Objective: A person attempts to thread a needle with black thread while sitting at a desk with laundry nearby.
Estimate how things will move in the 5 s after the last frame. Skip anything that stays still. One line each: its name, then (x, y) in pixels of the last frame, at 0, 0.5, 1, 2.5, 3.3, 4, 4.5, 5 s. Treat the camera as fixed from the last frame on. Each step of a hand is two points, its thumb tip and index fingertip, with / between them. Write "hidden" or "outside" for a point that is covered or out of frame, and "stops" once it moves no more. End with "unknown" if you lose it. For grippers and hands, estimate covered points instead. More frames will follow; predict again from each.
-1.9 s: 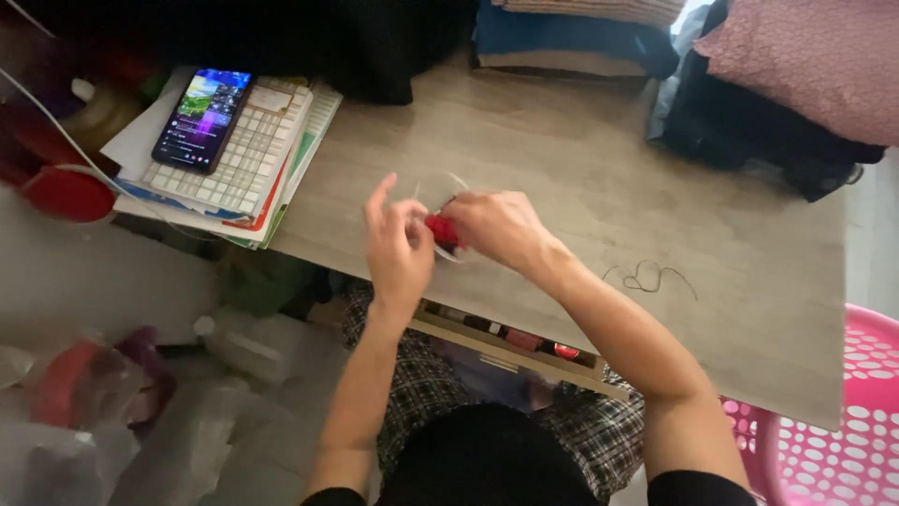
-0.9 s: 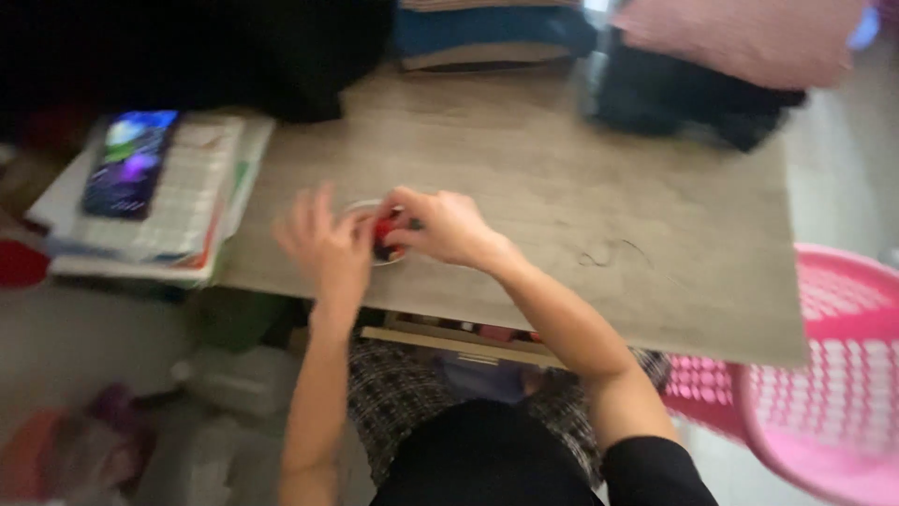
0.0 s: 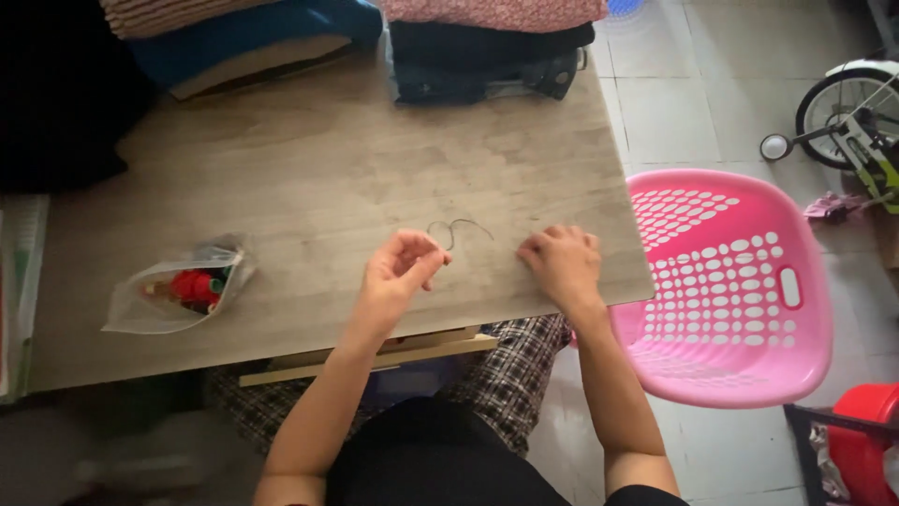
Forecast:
small metal needle threader: hidden hidden hidden (464, 186) (598, 194) (567, 201) (540, 208) (546, 205)
sewing needle: hidden hidden hidden hidden hidden (553, 213) (529, 195) hidden
left hand: (440, 259)/(434, 246) (466, 255)/(474, 239) (394, 231)/(396, 226) (450, 198)/(456, 165) (572, 201)/(546, 144) (558, 221)/(560, 179) (528, 197)/(519, 183) (547, 219)/(535, 207)
right hand: (518, 252)/(527, 251) (503, 244)/(499, 251) (441, 212)/(417, 171) (472, 200)/(477, 188) (594, 207)/(608, 232) (573, 218)/(584, 242) (544, 233)/(545, 257) (550, 215)/(559, 238)

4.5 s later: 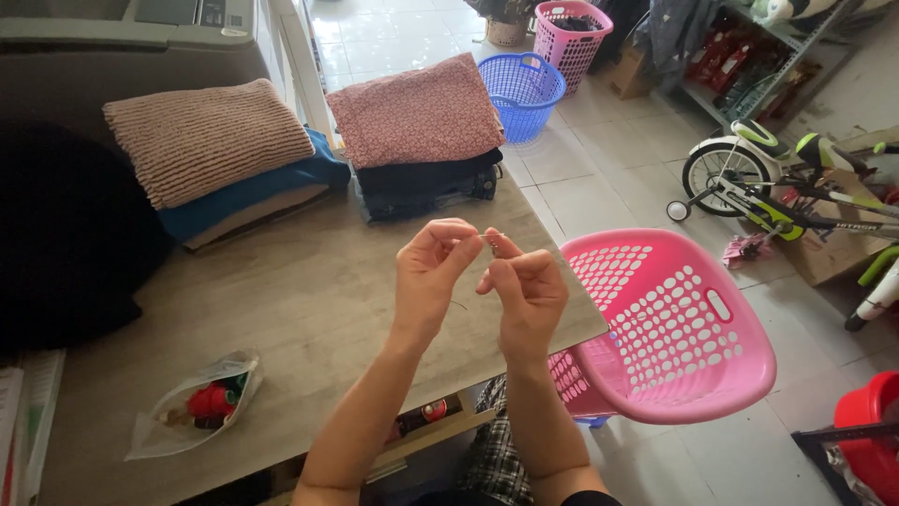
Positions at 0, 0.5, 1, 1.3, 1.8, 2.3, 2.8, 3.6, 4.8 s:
small metal needle threader: (490, 243) (495, 245) (487, 247) (487, 252) (492, 259) (485, 259) (478, 258) (462, 262) (452, 269)
sewing needle: (482, 239) hidden hidden hidden hidden hidden hidden hidden (437, 272)
left hand: (482, 240)/(474, 233) (496, 248)/(487, 244) (485, 249)/(480, 246) (483, 255)/(481, 251) (488, 262)/(485, 256) (482, 262)/(479, 255) (476, 263)/(470, 256) (452, 265)/(453, 261) (433, 277)/(435, 271)
right hand: (497, 258)/(502, 274) (499, 250)/(509, 264) (494, 250)/(503, 261) (497, 254)/(505, 266) (503, 261)/(508, 271) (498, 260)/(503, 268) (488, 261)/(494, 271) (472, 264)/(478, 273) (459, 278)/(469, 283)

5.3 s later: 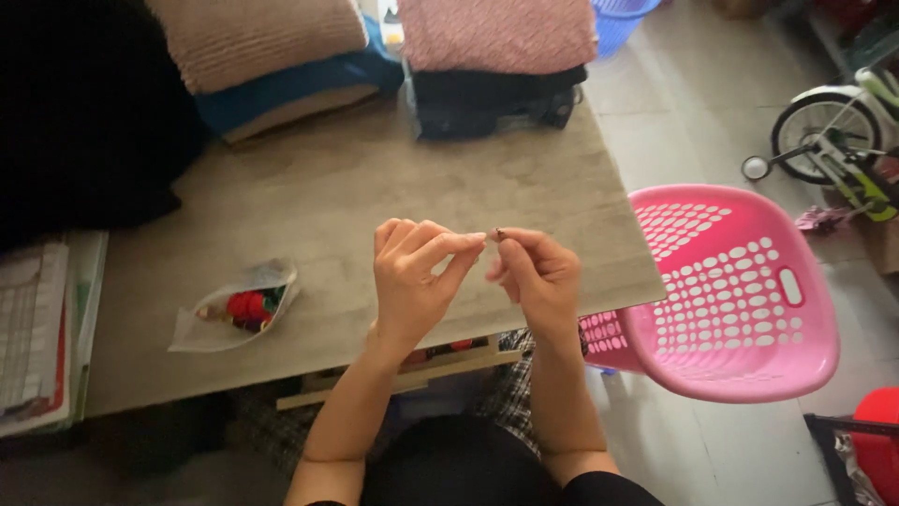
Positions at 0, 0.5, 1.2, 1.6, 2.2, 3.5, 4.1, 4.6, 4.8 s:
length of black thread: (518, 253) (518, 253) (499, 233) (510, 251) (478, 246) (399, 283) (408, 309) (413, 310) (414, 302)
small metal needle threader: (497, 235) (484, 264) (548, 262) (517, 247) (479, 244) (426, 275) (428, 273) (424, 264) (422, 263)
left hand: (482, 245)/(483, 242) (481, 279)/(478, 270) (485, 225)/(483, 221) (494, 233)/(493, 236) (469, 245)/(468, 247) (419, 279)/(415, 277) (422, 279)/(424, 280) (414, 270)/(423, 268) (417, 272)/(424, 265)
right hand: (507, 242)/(499, 233) (494, 265)/(483, 263) (552, 264)/(546, 265) (521, 249)/(516, 251) (486, 251)/(483, 253) (431, 273)/(426, 281) (440, 274)/(432, 272) (436, 270)/(425, 266) (434, 267)/(422, 264)

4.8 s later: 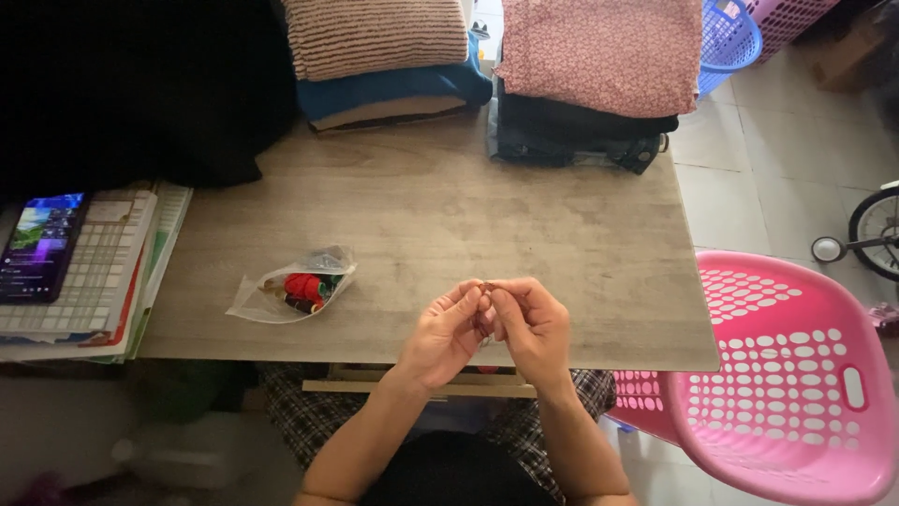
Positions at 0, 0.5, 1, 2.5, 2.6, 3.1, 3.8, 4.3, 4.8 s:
length of black thread: (482, 326) (480, 291) (458, 278) (258, 256) (266, 255) (341, 263) (492, 215) (550, 229) (568, 224)
sewing needle: hidden (479, 287) (425, 283) hidden hidden hidden hidden (496, 196) hidden
left hand: (476, 291)/(485, 286) (470, 293)/(484, 272) (420, 296)/(429, 265) (251, 197)/(252, 182) (271, 192)/(273, 177) (371, 183)/(376, 167) (479, 152)/(483, 141) (497, 168)/(497, 165) (480, 157)/(480, 156)
right hand: (499, 292)/(487, 286) (505, 289)/(493, 281) (507, 281)/(498, 276) (292, 306)/(298, 294) (295, 305)/(303, 295) (393, 262)/(367, 242) (536, 279)/(522, 266) (611, 272)/(601, 262) (657, 279)/(648, 268)

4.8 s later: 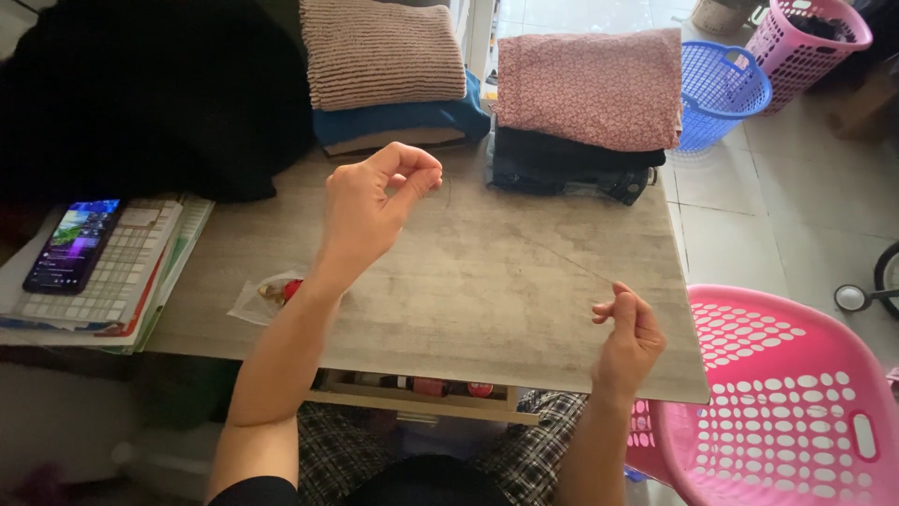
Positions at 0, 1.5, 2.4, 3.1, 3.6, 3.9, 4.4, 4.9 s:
length of black thread: (531, 238) (486, 288) (477, 298) (465, 303) (455, 306) (447, 309) (454, 298) (463, 291)
left hand: (437, 168)/(438, 167) (476, 286)/(476, 292) (461, 289)/(460, 291) (463, 319)/(465, 320) (448, 306)/(448, 308) (443, 305)/(442, 309) (438, 288)/(437, 291) (400, 275)/(402, 273)
right hand: (628, 299)/(619, 288) outside (477, 329)/(482, 314) (470, 303)/(471, 304) (460, 302)/(475, 314) (447, 314)/(463, 322) (459, 322)/(476, 316) (536, 297)/(548, 274)

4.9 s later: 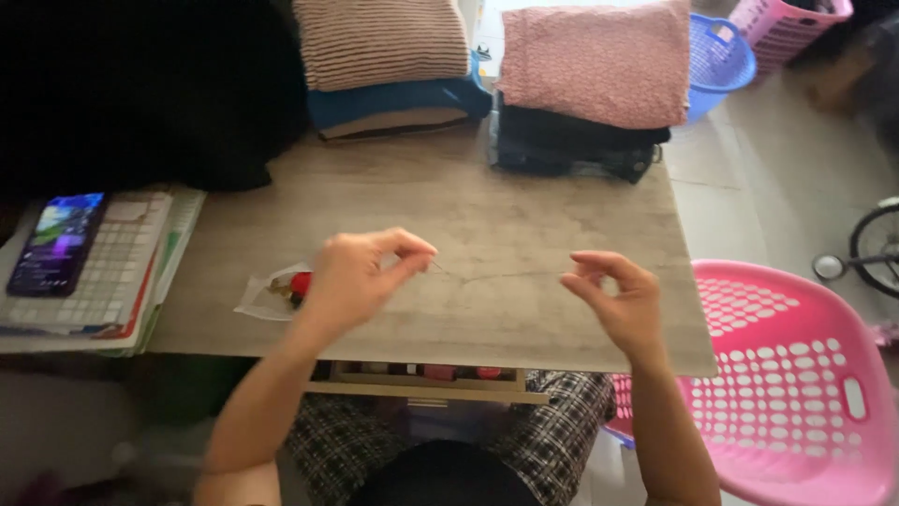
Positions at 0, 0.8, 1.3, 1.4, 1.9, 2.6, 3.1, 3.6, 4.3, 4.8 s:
clear plastic bag of thread spools: (281, 291) (281, 291) (281, 291) (281, 291) (281, 291) (281, 291) (281, 291) (281, 291) (281, 291) (95, 217)
length of black thread: (492, 277) (484, 255) (542, 287) (547, 295) (595, 265) (678, 252) (639, 168) hidden hidden hidden
sewing needle: hidden (427, 215) hidden hidden hidden hidden hidden hidden (503, 144) hidden
left hand: (433, 263)/(433, 261) (431, 197)/(427, 198) (583, 218)/(580, 213) (585, 213)/(579, 205) (656, 216)/(645, 209) (685, 195)/(662, 193) (615, 56)/(598, 81) (500, 118)/(493, 126) (254, 323)/(238, 261) (14, 224)/(37, 217)
right hand: (560, 279)/(573, 256) (575, 306)/(557, 278) (583, 232)/(556, 198) (583, 223)/(567, 229) (658, 234)/(639, 195) (681, 236)/(677, 246) (642, 235)/(636, 247) (512, 108)/(484, 97) (513, 152)/(516, 153) (496, 205)/(501, 208)

